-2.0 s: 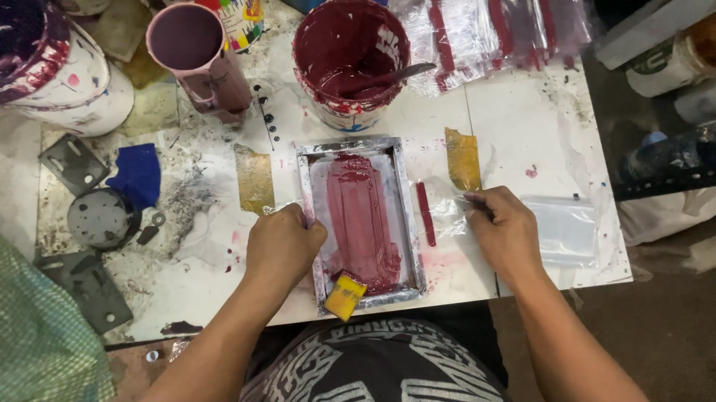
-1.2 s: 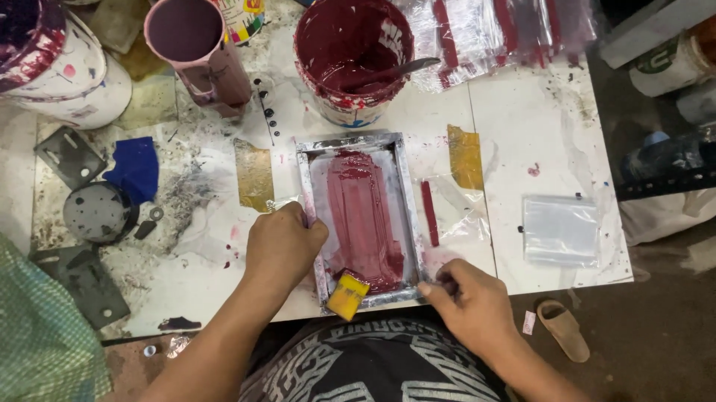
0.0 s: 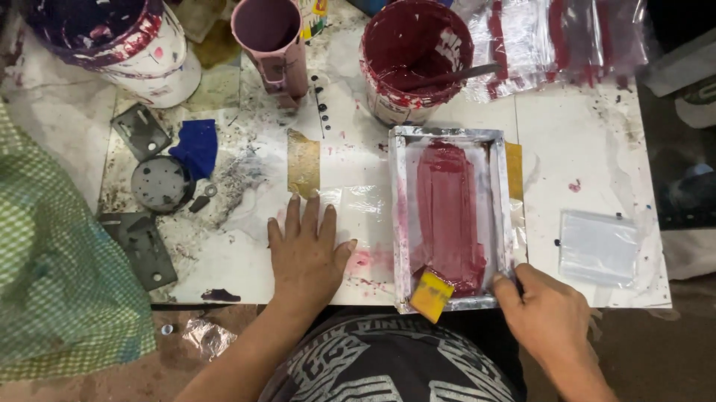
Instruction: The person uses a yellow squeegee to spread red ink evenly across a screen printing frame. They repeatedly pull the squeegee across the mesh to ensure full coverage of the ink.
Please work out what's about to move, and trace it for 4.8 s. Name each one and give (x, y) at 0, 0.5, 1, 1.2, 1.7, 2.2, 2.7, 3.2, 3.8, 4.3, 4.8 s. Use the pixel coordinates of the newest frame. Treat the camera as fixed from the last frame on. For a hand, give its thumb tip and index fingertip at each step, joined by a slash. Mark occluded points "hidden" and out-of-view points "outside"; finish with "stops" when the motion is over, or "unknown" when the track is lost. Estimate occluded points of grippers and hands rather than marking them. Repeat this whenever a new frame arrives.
metal screen printing frame: (451, 218) (421, 230) (411, 223) (409, 222) (400, 217) (412, 215) stops
left hand: (351, 241)/(329, 208) (349, 240)/(327, 211) (366, 231)/(351, 244) (365, 230)/(348, 242) (357, 226)/(340, 239) (367, 221)/(349, 234) stops
right hand: (502, 279)/(517, 292) (477, 286)/(489, 291) (463, 282)/(477, 294) (460, 284)/(477, 302) (492, 269)/(504, 247) (491, 267)/(504, 247) (489, 266)/(503, 245) (488, 267)/(502, 244) (488, 266)/(502, 243) (495, 282)/(516, 257) (469, 297)/(475, 274)

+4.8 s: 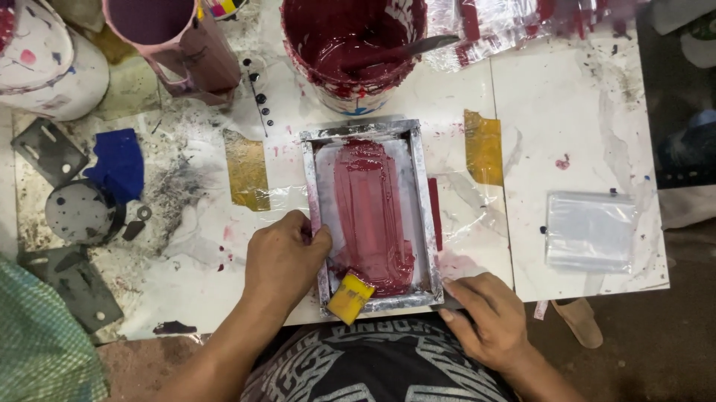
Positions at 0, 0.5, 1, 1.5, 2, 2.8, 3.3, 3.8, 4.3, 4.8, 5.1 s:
left hand: (323, 232)/(306, 247) (325, 233)/(310, 250) (326, 235)/(310, 250) (326, 236)/(310, 251) (325, 234)/(308, 249) (324, 236)/(309, 252) (323, 237)/(309, 252) (324, 238)/(308, 253) (324, 238)/(308, 251) (327, 241)/(307, 247) (334, 242)/(306, 215)

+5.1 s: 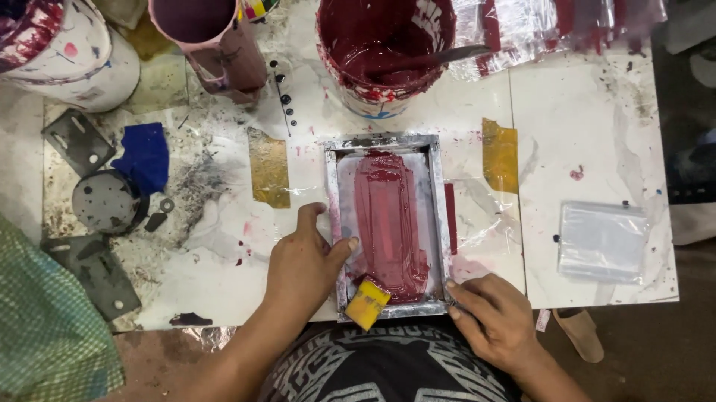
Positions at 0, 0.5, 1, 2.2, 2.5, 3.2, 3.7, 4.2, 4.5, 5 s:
left hand: (352, 242)/(325, 214) (352, 245)/(331, 202) (348, 245)/(332, 207) (352, 270)/(339, 218) (345, 250)/(340, 217) (344, 236)/(326, 230) (342, 237)/(325, 230) (342, 235)/(326, 235) (342, 234)/(326, 233) (347, 236)/(327, 220)
right hand: (451, 306)/(450, 285) (443, 305)/(445, 287) (441, 309)/(441, 287) (440, 307)/(442, 284) (447, 310)/(445, 287) (438, 321)/(446, 287) stops

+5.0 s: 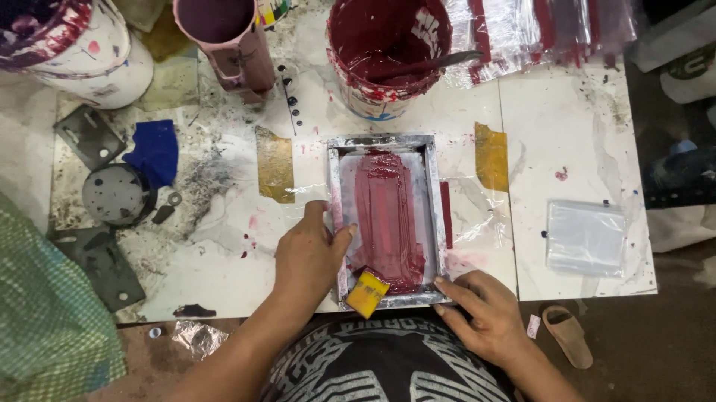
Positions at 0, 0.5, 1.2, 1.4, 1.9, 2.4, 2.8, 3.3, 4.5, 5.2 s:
yellow squeegee: (368, 293) (368, 293) (368, 293) (368, 293) (370, 284) (389, 255) (388, 230) (386, 154) (387, 164) (400, 285)
left hand: (349, 229)/(330, 214) (346, 233)/(322, 196) (347, 269)/(344, 238) (345, 270)/(346, 238) (333, 268)/(344, 238) (372, 310)/(345, 242) (374, 309)/(348, 239) (376, 308)/(347, 230) (375, 309)/(347, 234) (376, 308)/(349, 238)
right hand: (437, 304)/(438, 280) (439, 308)/(437, 282) (441, 307)/(436, 279) (433, 307)/(434, 280) (360, 304)/(372, 298) (394, 266)/(400, 260) (392, 237)/(384, 235) (390, 156)/(395, 158) (390, 170)/(380, 163) (414, 295)/(400, 290)

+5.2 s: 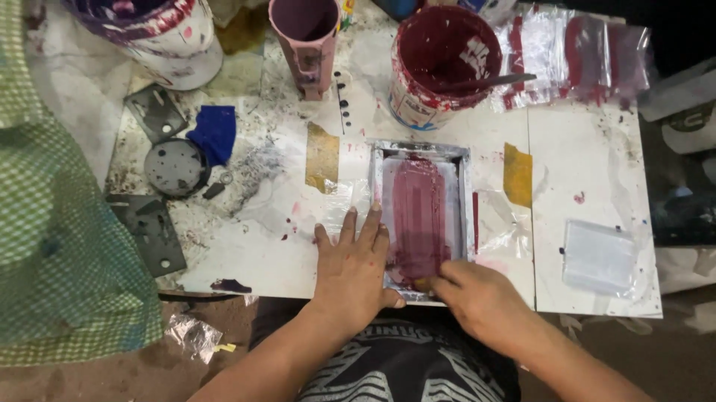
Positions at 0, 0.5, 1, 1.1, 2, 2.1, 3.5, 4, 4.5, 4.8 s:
yellow squeegee: (426, 284) (428, 166) (425, 172) (421, 179) (421, 165) (416, 200) (422, 158) (425, 281) (424, 171) (426, 171)
right hand: (443, 292)/(430, 286) (439, 169)/(436, 159) (430, 172)/(426, 165) (426, 174)/(419, 175) (423, 170)/(423, 166) (420, 201)/(420, 197) (424, 163)/(426, 159) (436, 290)/(429, 286) (426, 173)/(427, 165) (427, 174)/(428, 167)

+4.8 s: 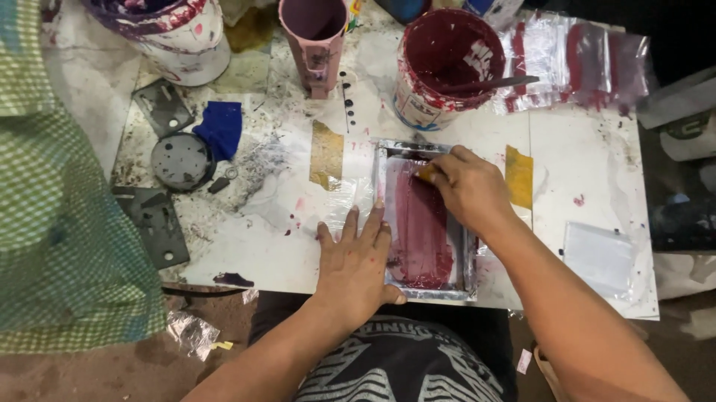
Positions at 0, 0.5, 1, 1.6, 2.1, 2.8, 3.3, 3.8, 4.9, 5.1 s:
yellow squeegee: (430, 172) (425, 160) (423, 281) (430, 176) (431, 155) (426, 280) (429, 168) (434, 154) (423, 265) (423, 274)
right hand: (431, 174)/(432, 167) (428, 163)/(428, 160) (439, 290)/(423, 286) (432, 176)/(433, 170) (433, 155)/(436, 151) (435, 282)/(426, 277) (429, 171)/(431, 164) (437, 158)/(439, 151) (440, 279)/(421, 267) (436, 287)/(420, 277)

